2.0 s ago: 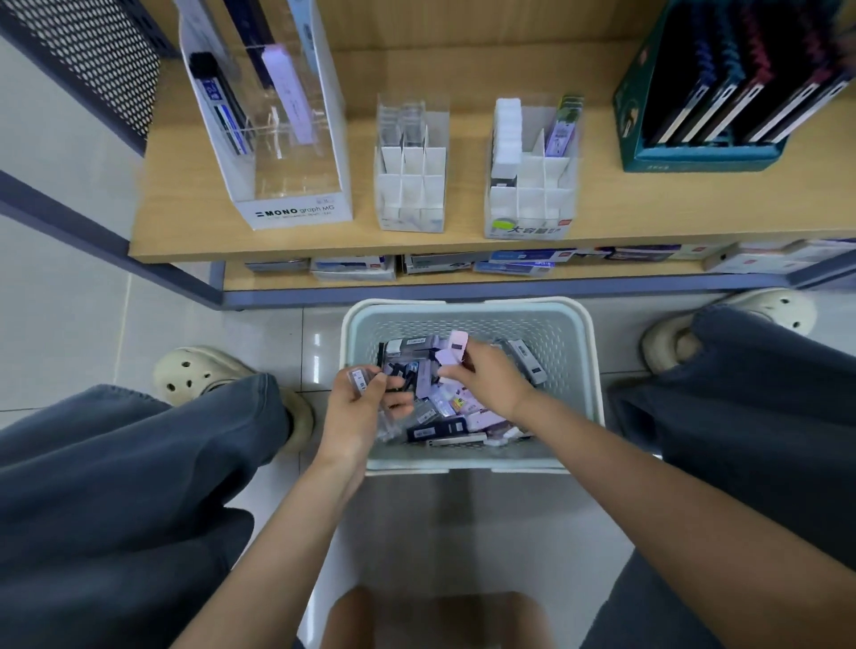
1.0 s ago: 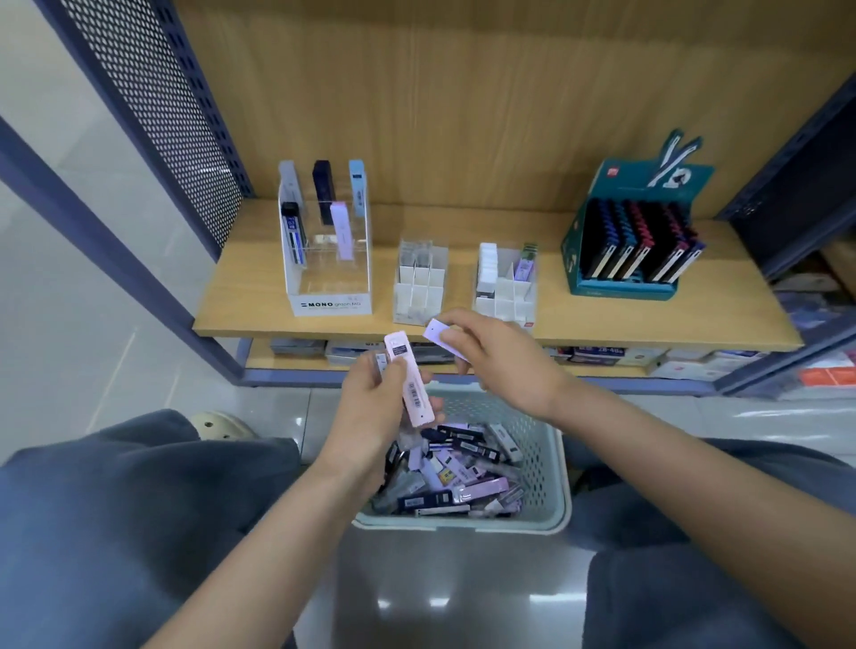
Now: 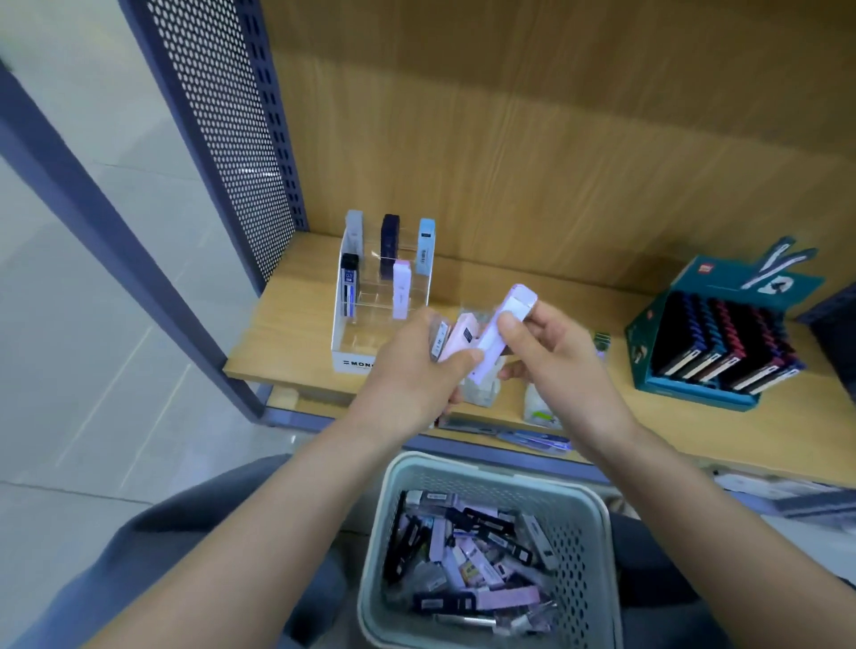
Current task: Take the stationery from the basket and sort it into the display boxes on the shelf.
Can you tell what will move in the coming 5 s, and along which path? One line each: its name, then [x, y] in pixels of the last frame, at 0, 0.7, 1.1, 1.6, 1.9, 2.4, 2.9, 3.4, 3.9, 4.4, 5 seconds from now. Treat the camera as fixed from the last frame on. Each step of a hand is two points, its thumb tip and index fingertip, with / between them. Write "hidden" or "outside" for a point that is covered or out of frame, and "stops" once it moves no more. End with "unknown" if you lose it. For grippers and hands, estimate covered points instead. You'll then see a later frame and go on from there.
pink lead refill case: [459, 340] [308, 247] [300, 238] [360, 265] [394, 318] [457, 295] [434, 276] [394, 293] [393, 293] [405, 282] [405, 282]
lavender lead refill case: [502, 333] [402, 286] [394, 293] [391, 282] [388, 271] [388, 271] [388, 271] hidden hidden hidden hidden
clear lead refill case: [439, 339] [293, 254] [286, 246] [330, 262] [378, 305] [393, 288] [324, 266] [308, 254] [331, 251] [378, 298] [463, 365]
clear lead refill case: hidden hidden hidden hidden hidden hidden hidden hidden hidden [351, 302] [442, 321]
left hand: [477, 339]/[462, 330] [329, 240]/[312, 243] [322, 232]/[308, 234] [369, 259]/[360, 261] [424, 301]/[401, 315] [441, 302]/[433, 297] [330, 273]/[335, 278] [317, 245]/[324, 249] [338, 248]/[343, 244] [399, 299]/[388, 305] [491, 338]/[465, 305]
right hand: [498, 315]/[483, 317] [412, 271]/[403, 270] [408, 284]/[399, 279] [386, 234]/[372, 260] [398, 292]/[391, 318] [481, 283]/[480, 248] [451, 270]/[440, 270] [409, 272]/[399, 265] [408, 277]/[403, 273] [405, 260]/[377, 279] [442, 385]/[443, 352]

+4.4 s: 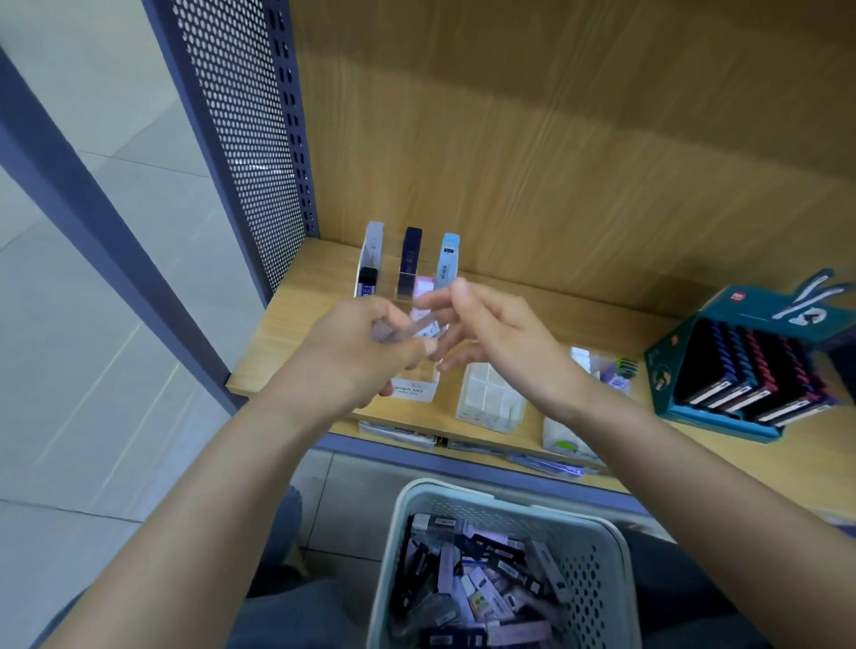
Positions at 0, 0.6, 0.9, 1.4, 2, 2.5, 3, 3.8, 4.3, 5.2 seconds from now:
clear lead refill case: [412, 328] [504, 405] [555, 356] [520, 349] [536, 331] [522, 343] hidden hidden hidden hidden
clear lead refill case: [383, 331] [480, 355] [468, 332] [452, 323] [450, 325] [456, 332] [469, 366] [560, 333] [522, 349] [518, 345]
left hand: [437, 330]/[423, 335] [536, 377]/[507, 338] [484, 330]/[492, 338] [464, 316]/[486, 323] [465, 317]/[486, 326] [466, 325]/[472, 335] [486, 365]/[488, 371] [487, 421]/[501, 388] [465, 452]/[486, 416] [480, 433]/[501, 394]
right hand: [444, 287]/[411, 306] [481, 426]/[482, 389] [549, 342]/[559, 324] [523, 341]/[527, 333] [552, 314]/[548, 300] [532, 328]/[522, 322] [513, 307]/[493, 335] [582, 316]/[579, 310] [526, 338]/[518, 337] [526, 333]/[520, 327]

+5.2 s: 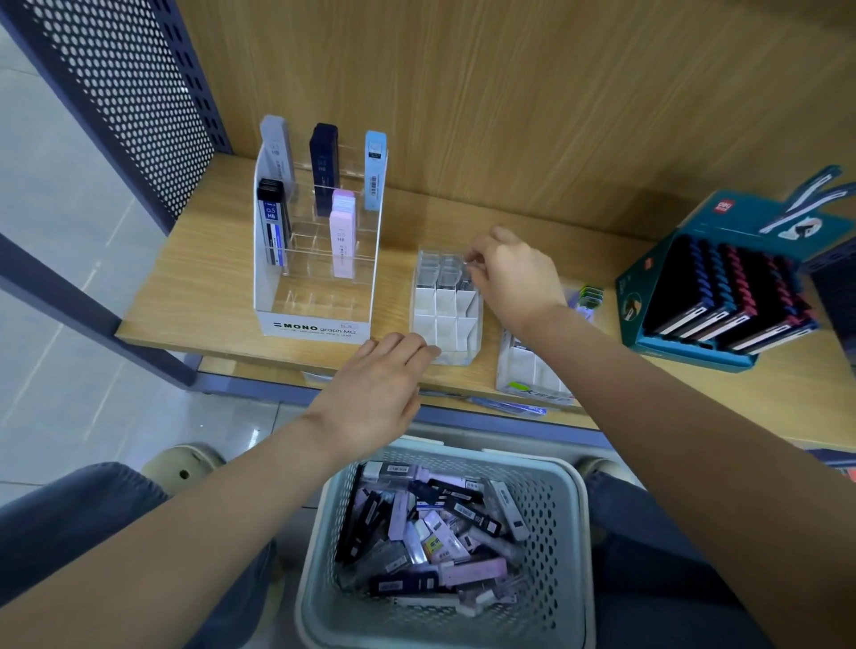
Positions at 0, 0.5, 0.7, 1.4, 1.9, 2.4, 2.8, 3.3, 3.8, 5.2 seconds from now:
navy lead refill case: [404, 582] [404, 582] [404, 582] [406, 574] [456, 516] [457, 500] [441, 510] [447, 538] [340, 550] [356, 544]
grey lead refill case: hidden hidden hidden hidden hidden [454, 537] [447, 571] [404, 567] hidden [338, 597]
light blue lead refill case: hidden hidden hidden hidden hidden [428, 514] [412, 510] [381, 497] [308, 496] [324, 477]
lavender lead refill case: hidden hidden hidden hidden [397, 507] [403, 511] [397, 508] [365, 499] [291, 493] [306, 469]
clear lead refill case: hidden hidden hidden hidden hidden hidden hidden hidden [444, 541] [466, 472]
left hand: [417, 378]/[443, 332] [389, 516]/[407, 480] [406, 529]/[409, 489] [394, 518]/[386, 522] [388, 520]/[379, 514] [412, 520]/[431, 531] [432, 513]/[448, 512] [403, 491]/[421, 515] [332, 500]/[337, 489] [359, 476]/[365, 491]
right hand: [475, 259]/[469, 253] [474, 454]/[465, 441] [451, 543]/[451, 503] [416, 586]/[413, 555] [470, 537]/[471, 513] [459, 523]/[457, 531] [446, 527]/[427, 526] [456, 548]/[455, 549] [429, 555]/[431, 520] [451, 456]/[448, 463]

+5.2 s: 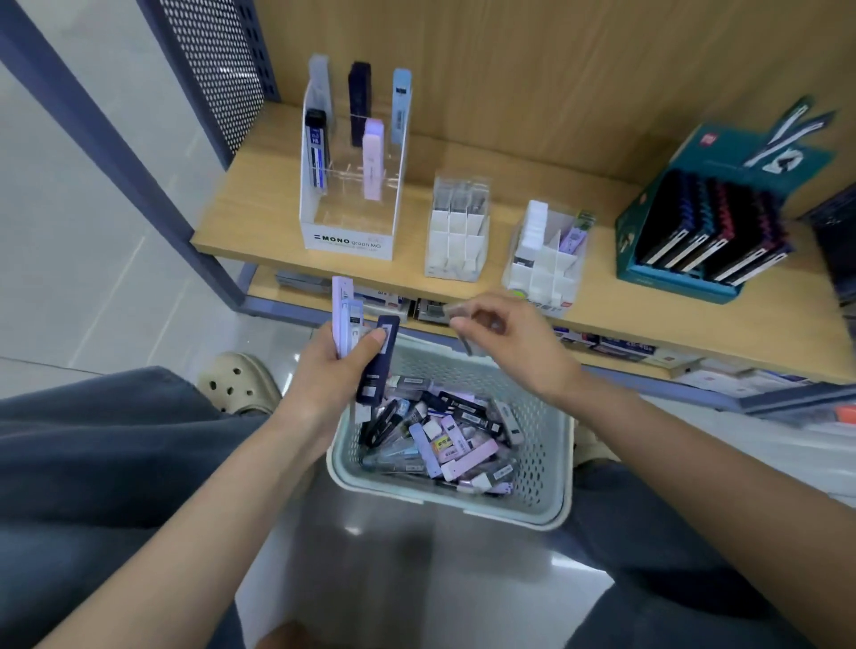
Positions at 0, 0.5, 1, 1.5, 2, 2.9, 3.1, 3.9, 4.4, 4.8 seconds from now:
navy lead refill case: [377, 360] [382, 293] [389, 285] [391, 295] [420, 264] [377, 282] [348, 172] [375, 88] [379, 85] [379, 97]
grey lead refill case: [362, 408] [359, 257] [374, 265] [373, 334] [375, 350] [342, 264] [288, 275] [284, 214] [295, 214] [296, 214]
light blue lead refill case: [354, 322] [358, 249] [369, 246] [370, 257] [360, 288] [341, 240] [279, 213] [262, 160] [276, 158] [279, 158]
lavender lead refill case: [341, 314] [346, 248] [357, 243] [358, 251] [346, 285] [327, 237] [263, 203] [249, 155] [263, 154] [266, 153]
clear lead refill case: [463, 329] [482, 189] [475, 203] [474, 199] [474, 199] hidden hidden hidden hidden hidden
left hand: [381, 326]/[384, 336] [380, 258]/[373, 269] [389, 252]/[384, 258] [394, 261]/[387, 267] [380, 282]/[392, 294] [368, 260]/[355, 256] [301, 214]/[297, 221] [275, 157]/[279, 157] [287, 155]/[289, 155] [291, 156]/[291, 155]
right hand: [452, 319]/[449, 323] [499, 169]/[497, 165] [482, 198]/[481, 194] [421, 216]/[419, 231] [434, 247]/[435, 246] [361, 251]/[355, 237] [353, 152]/[357, 135] [380, 68]/[379, 59] [386, 62]/[385, 52] [381, 86]/[381, 80]

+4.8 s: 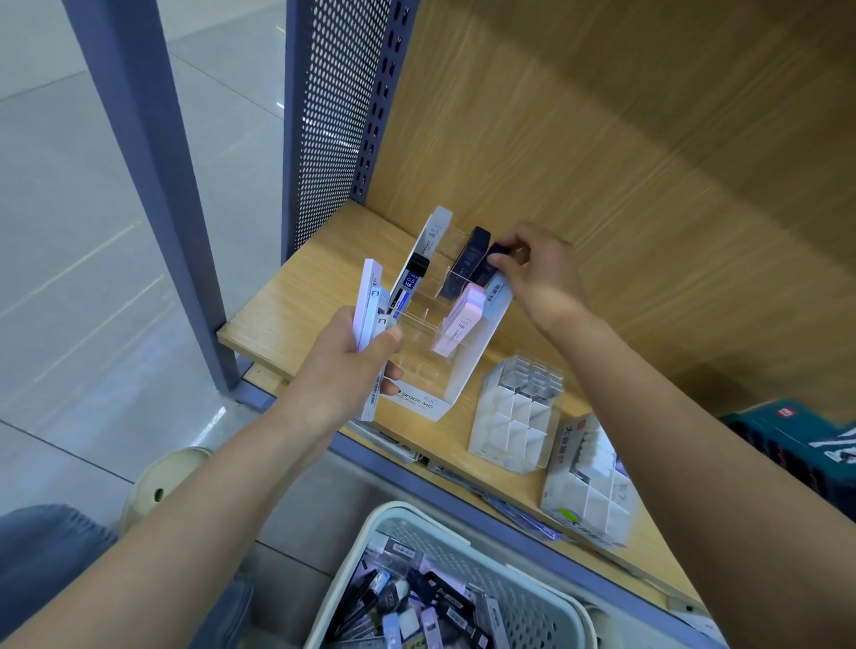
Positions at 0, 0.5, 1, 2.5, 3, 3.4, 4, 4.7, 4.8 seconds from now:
grey lead refill case: [374, 377] [384, 379] [391, 411] [577, 398] [487, 247] [437, 240] stops
light blue lead refill case: [379, 310] [381, 317] [391, 344] [448, 445] [414, 367] [398, 333] [373, 339] [452, 393] [464, 408]
lavender lead refill case: [366, 301] [368, 310] [379, 334] [437, 443] [403, 362] [388, 326] [357, 315] [401, 369] [414, 379]
left hand: [395, 316]/[390, 309] [405, 323]/[405, 322] [408, 344]/[432, 358] [452, 457]/[446, 480] [417, 369]/[417, 393] [400, 333]/[401, 357] [368, 332]/[385, 330] [420, 388]/[422, 404] [427, 397]/[434, 417]
right hand: [493, 254]/[494, 249] [497, 245]/[508, 219] [410, 364]/[411, 360] [611, 391]/[610, 378] [522, 249]/[521, 237] [454, 236]/[443, 222] [439, 224]/[434, 218] [478, 376]/[460, 357] [486, 398]/[473, 370]

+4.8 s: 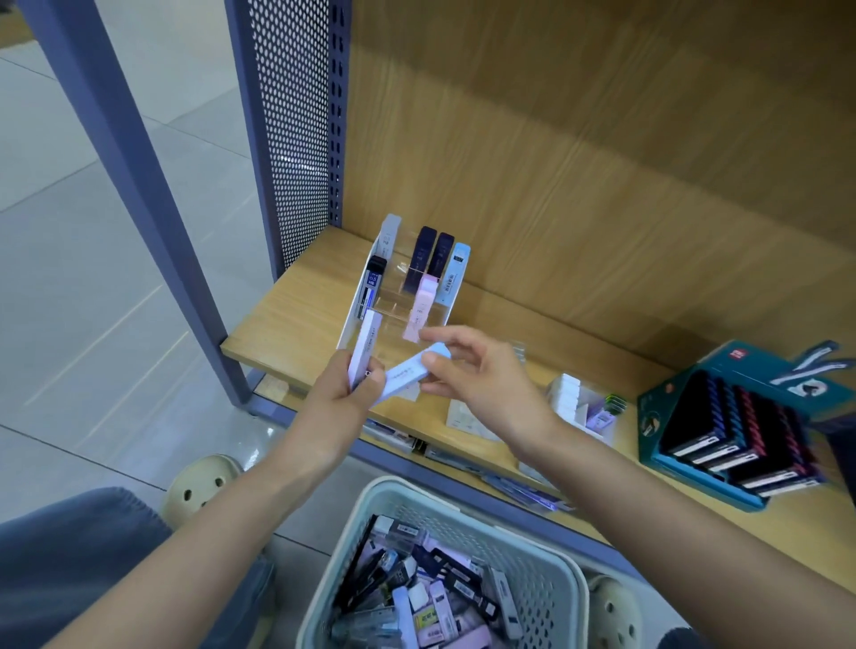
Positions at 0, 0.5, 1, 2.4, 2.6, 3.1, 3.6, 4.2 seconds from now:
light blue lead refill case: [412, 371] [479, 258] [454, 275] [455, 266] [455, 266] [455, 266] hidden hidden
lavender lead refill case: [364, 348] [360, 339] [362, 323] [409, 356] [415, 347] [473, 275] [455, 263] [454, 267]
left hand: [378, 363]/[382, 377] [357, 348]/[362, 366] [358, 328]/[370, 331] [409, 361]/[399, 348] [408, 354]/[404, 350] [396, 275]/[405, 248] [387, 292]/[407, 252] [390, 297]/[403, 266]
right hand: [423, 356]/[415, 337] [499, 246]/[498, 231] [462, 258]/[457, 249] [426, 356]/[427, 339] [441, 345]/[444, 328] [470, 279]/[485, 256] [462, 242]/[462, 240] [477, 267]/[465, 237]

